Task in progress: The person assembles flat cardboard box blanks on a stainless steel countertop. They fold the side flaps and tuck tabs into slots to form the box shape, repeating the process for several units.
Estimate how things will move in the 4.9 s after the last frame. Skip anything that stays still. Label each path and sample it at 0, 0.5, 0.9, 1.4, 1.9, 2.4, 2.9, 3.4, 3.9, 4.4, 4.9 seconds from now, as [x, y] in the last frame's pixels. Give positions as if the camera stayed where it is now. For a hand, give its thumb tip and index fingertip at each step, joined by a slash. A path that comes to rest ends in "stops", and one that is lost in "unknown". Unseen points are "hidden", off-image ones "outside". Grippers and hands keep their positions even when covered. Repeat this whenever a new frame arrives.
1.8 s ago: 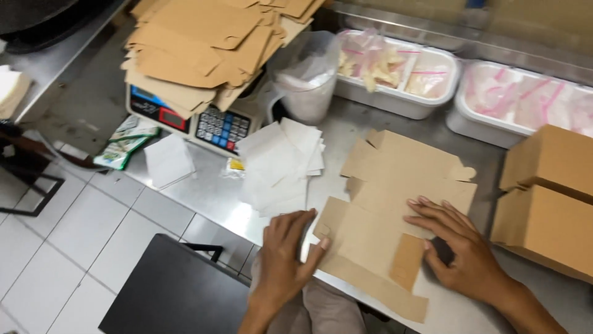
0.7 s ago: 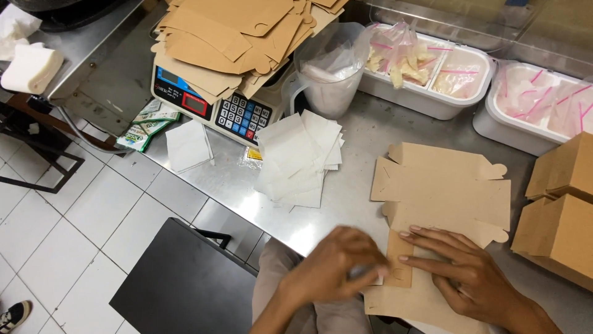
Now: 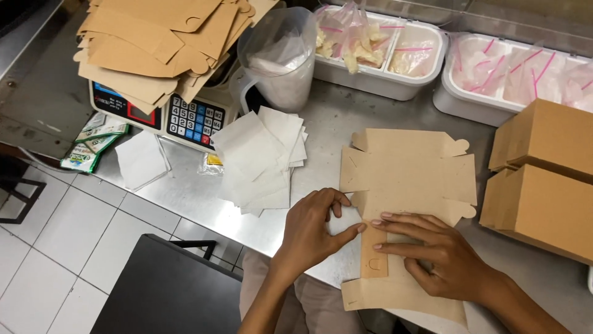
flat brown cardboard box blank: [408, 215] [409, 217] [410, 217] [412, 216] [411, 217] [412, 219] [412, 220] [416, 226] [416, 223] stops
left hand: [363, 226]/[347, 208] [366, 260]/[351, 210] [368, 275]/[348, 213] [366, 225]/[341, 194] [368, 265]/[350, 203] [364, 257]/[345, 195] [366, 228]/[346, 187] [368, 265]/[354, 197] [376, 276]/[359, 201] [366, 232]/[350, 194] [375, 265]/[349, 191]

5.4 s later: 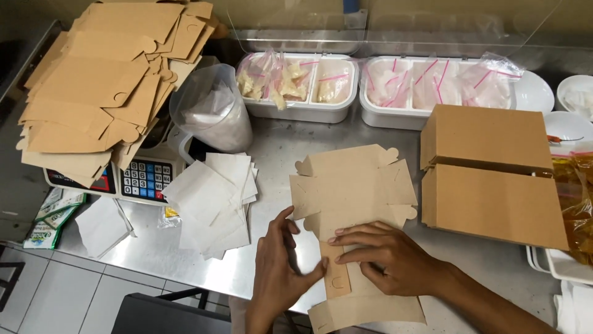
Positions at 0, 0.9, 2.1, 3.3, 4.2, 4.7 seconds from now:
flat brown cardboard box blank: [359, 230] [354, 259] [323, 257] [317, 264] [313, 260] [312, 262]
left hand: [327, 261]/[293, 210] [314, 280]/[311, 281] [297, 321]/[263, 243] [351, 275]/[341, 231] [349, 283]/[341, 241] [349, 284]/[341, 241]
right hand: [359, 257]/[337, 262] [384, 236]/[368, 232] [370, 226]/[360, 212] [356, 246]/[345, 236] [362, 225]/[355, 196] [360, 246]/[352, 197]

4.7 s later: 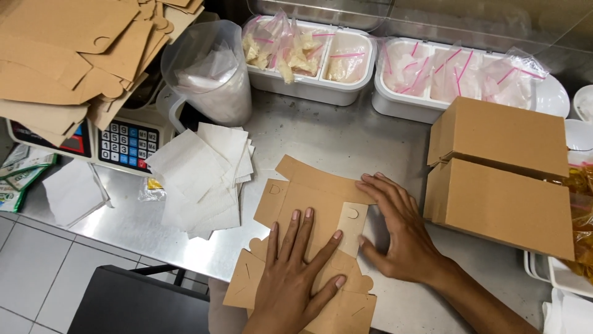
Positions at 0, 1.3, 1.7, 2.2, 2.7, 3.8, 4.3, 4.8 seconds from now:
flat brown cardboard box blank: [308, 250] [307, 248] [308, 251] [308, 248] [306, 248] [315, 258] [323, 259] [339, 258]
left hand: [344, 276]/[341, 231] [344, 275]/[341, 231] [345, 277]/[342, 232] [344, 276]/[341, 231] [343, 274]/[340, 230] [287, 250]/[258, 213] [296, 237]/[273, 217] [316, 261]/[319, 237]
right hand: [359, 238]/[357, 186] [362, 219]/[357, 183] [356, 254]/[349, 192] [358, 234]/[352, 188] [370, 207]/[357, 186] [370, 223]/[339, 206] [374, 218]/[345, 211] [334, 223]/[341, 207]

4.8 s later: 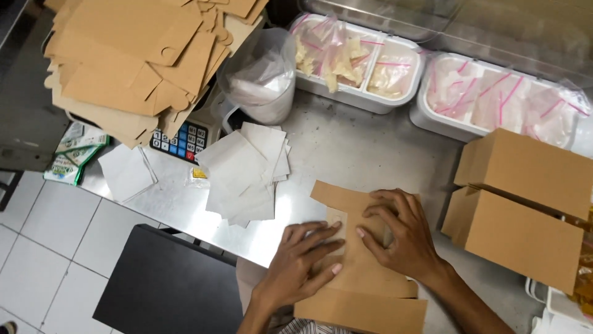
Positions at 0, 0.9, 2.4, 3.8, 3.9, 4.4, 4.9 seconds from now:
left hand: [342, 265]/[345, 243] [328, 205]/[328, 191] [329, 223]/[334, 191] [331, 227]/[335, 203] [332, 220]/[335, 203] [327, 222]/[334, 208] [328, 254]/[337, 212]
right hand: [359, 229]/[367, 216] [345, 238]/[360, 187] [347, 239]/[360, 188] [348, 237]/[361, 189] [347, 238]/[361, 190] [352, 238]/[362, 190] [356, 238]/[364, 194]

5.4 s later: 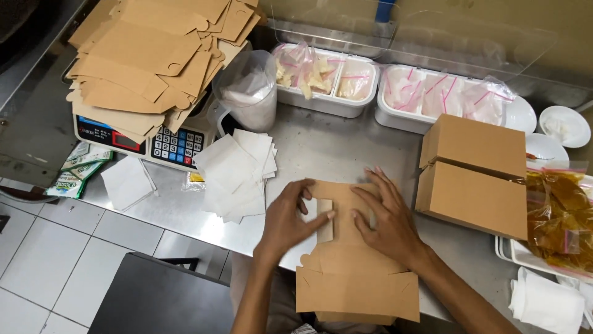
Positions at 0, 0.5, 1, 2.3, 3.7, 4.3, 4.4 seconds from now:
flat brown cardboard box blank: [355, 250] [333, 241] [344, 210] [333, 235] [319, 219] stops
left hand: [330, 219]/[314, 185] [286, 220]/[279, 192] [250, 251]/[262, 268] [335, 256]/[334, 212] [342, 226]/[361, 157] stops
right hand: [354, 210]/[350, 188] [379, 222]/[374, 184] [446, 269]/[415, 240] [374, 243]/[383, 216] [348, 216]/[341, 189] [346, 227]/[340, 190] [348, 219]/[340, 190]

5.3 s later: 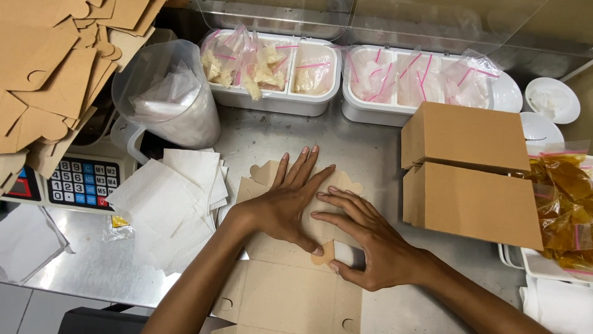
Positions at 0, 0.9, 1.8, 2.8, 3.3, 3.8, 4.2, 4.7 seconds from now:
flat brown cardboard box blank: [292, 254] [292, 255] [294, 260] [297, 270] [328, 275] [342, 271] [341, 264] [342, 263]
left hand: [319, 258]/[334, 167] [321, 258]/[336, 167] [329, 258]/[338, 168] [259, 262]/[246, 228] [295, 279]/[291, 269] [300, 265]/[305, 241] [301, 262]/[303, 231] [301, 271]/[306, 231]
right hand: [330, 265]/[314, 217] [330, 258]/[314, 215] [336, 240]/[316, 213] [339, 250]/[313, 224] [348, 230]/[336, 227] [339, 265]/[315, 276] [334, 264]/[314, 269] [334, 264]/[312, 267]

